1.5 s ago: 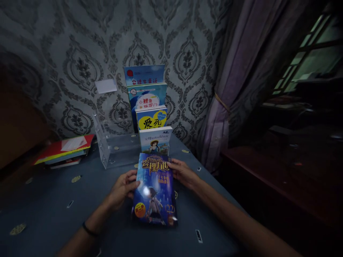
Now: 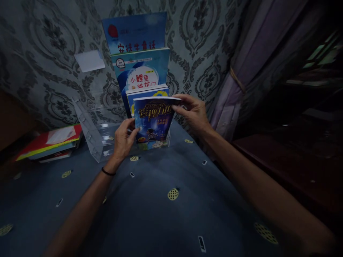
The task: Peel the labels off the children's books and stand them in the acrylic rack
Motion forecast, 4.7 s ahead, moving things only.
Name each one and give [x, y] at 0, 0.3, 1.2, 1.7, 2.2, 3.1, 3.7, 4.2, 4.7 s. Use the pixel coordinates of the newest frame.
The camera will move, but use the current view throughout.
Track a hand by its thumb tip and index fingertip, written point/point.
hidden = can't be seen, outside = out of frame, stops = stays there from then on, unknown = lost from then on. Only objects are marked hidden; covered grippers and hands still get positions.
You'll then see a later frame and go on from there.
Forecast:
dark blue book with gold title: [154, 121] [155, 121] [151, 131] [152, 132] [152, 131] [148, 132] stops
left hand: [139, 128]/[139, 122] [141, 128]/[140, 123] [139, 139]/[134, 127] [140, 139]/[135, 125] [140, 140]/[133, 123] [122, 136]/[128, 126] [126, 138]/[133, 130] [121, 143]/[129, 137] [70, 156]/[78, 151]
right hand: [170, 107]/[171, 100] [172, 107]/[172, 100] [166, 120]/[170, 112] [165, 123]/[163, 119] [165, 126]/[164, 120] [168, 137]/[169, 126] [166, 148]/[168, 138] [164, 148]/[166, 143] [117, 176]/[133, 183]

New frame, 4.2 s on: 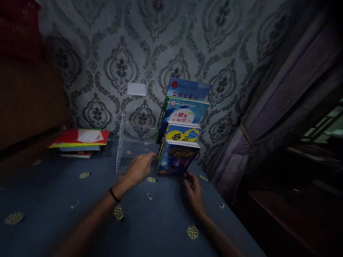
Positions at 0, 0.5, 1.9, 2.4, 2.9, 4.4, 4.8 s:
red picture puzzle book: [83, 136] [83, 136] [72, 142] [70, 179] hidden [122, 225] [123, 223]
left hand: [149, 160]/[155, 156] [97, 157]/[103, 154] [87, 147]/[89, 145] [90, 184]/[93, 183] unknown
right hand: [183, 177]/[184, 172] [143, 191]/[153, 205] [119, 208]/[134, 219] [119, 212]/[132, 223] [125, 204]/[125, 208] [126, 195]/[125, 181] [126, 195]/[126, 183]

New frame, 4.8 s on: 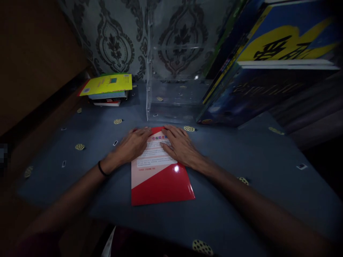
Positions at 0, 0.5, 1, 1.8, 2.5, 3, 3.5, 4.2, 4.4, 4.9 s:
red picture puzzle book: [160, 164] [159, 163] [155, 162] [156, 162] [156, 164] [157, 163] [158, 163] [158, 164] [159, 164] [124, 163]
left hand: [146, 140]/[154, 133] [136, 138]/[135, 135] [136, 138]/[135, 136] [137, 154]/[140, 145] [126, 177]/[134, 172] [135, 165]/[139, 154] [135, 165]/[139, 154] [144, 134]/[131, 131] [141, 133]/[135, 130] [131, 144]/[137, 131]
right hand: [161, 143]/[160, 132] [162, 144]/[161, 133] [165, 179]/[160, 160] [169, 178]/[159, 168] [134, 189]/[130, 170] [163, 229]/[153, 196] [161, 159]/[157, 142] [158, 144]/[156, 131] [159, 144]/[156, 132] [157, 143]/[146, 138]

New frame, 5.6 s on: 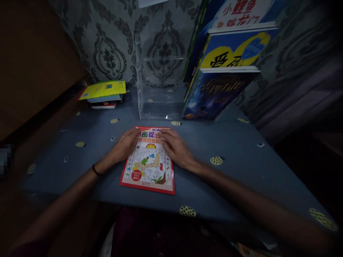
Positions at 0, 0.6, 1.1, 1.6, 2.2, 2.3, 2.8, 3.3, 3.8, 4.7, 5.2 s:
red picture puzzle book: [150, 158] [150, 159] [150, 157] [150, 156] [146, 154] [145, 152] [143, 150] [148, 145] [153, 142] stops
left hand: [138, 140]/[143, 134] [132, 133]/[135, 122] [140, 138]/[141, 128] [169, 192]/[182, 181] [150, 186]/[160, 163] [145, 174]/[153, 154] [129, 138]/[128, 133] [173, 152]/[168, 144] [175, 147]/[172, 147] [172, 145]/[172, 150] [173, 145]/[173, 151]
right hand: [160, 141]/[153, 137] [145, 138]/[143, 130] [166, 139]/[163, 129] [165, 137]/[164, 129] [165, 140]/[164, 130] [165, 141]/[164, 130] [176, 136]/[170, 136] [181, 135]/[173, 135] [182, 134]/[174, 134] stops

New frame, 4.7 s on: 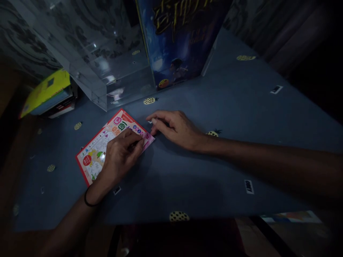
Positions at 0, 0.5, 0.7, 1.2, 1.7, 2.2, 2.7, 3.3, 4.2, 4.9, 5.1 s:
red picture puzzle book: [115, 148] [115, 148] [115, 148] [114, 149] [114, 149] [114, 150] [114, 150] [114, 150] [111, 148] [116, 156] [116, 152]
left hand: [142, 140]/[145, 145] [143, 140]/[146, 146] [143, 141]/[146, 147] [144, 141]/[147, 145] [143, 140]/[147, 145] [144, 141]/[148, 144] [144, 141]/[148, 144] [145, 142]/[149, 142] [135, 140]/[139, 137] [102, 148]/[100, 145] [101, 147]/[99, 146]
right hand: [152, 121]/[143, 123] [153, 121]/[142, 123] [152, 122]/[142, 124] [149, 126]/[142, 126] [151, 136]/[138, 130] [149, 136]/[139, 132] [149, 137]/[138, 131] [155, 131]/[142, 126] [154, 144]/[153, 147] [139, 124]/[133, 119] [134, 118]/[129, 116]

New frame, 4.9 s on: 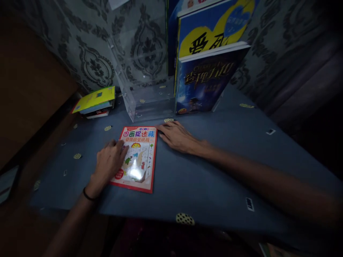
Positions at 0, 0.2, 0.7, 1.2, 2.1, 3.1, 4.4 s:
red picture puzzle book: [135, 157] [136, 154] [137, 151] [137, 151] [141, 151] stops
left hand: [127, 147]/[124, 145] [126, 146]/[123, 146] [138, 158]/[141, 151] [157, 181]/[156, 169] [155, 179]/[157, 177] stops
right hand: [160, 135]/[155, 131] [156, 130]/[152, 128] [153, 133]/[150, 129] [153, 134]/[150, 130] [162, 176]/[156, 177] [160, 174]/[155, 176] [161, 175]/[156, 178]

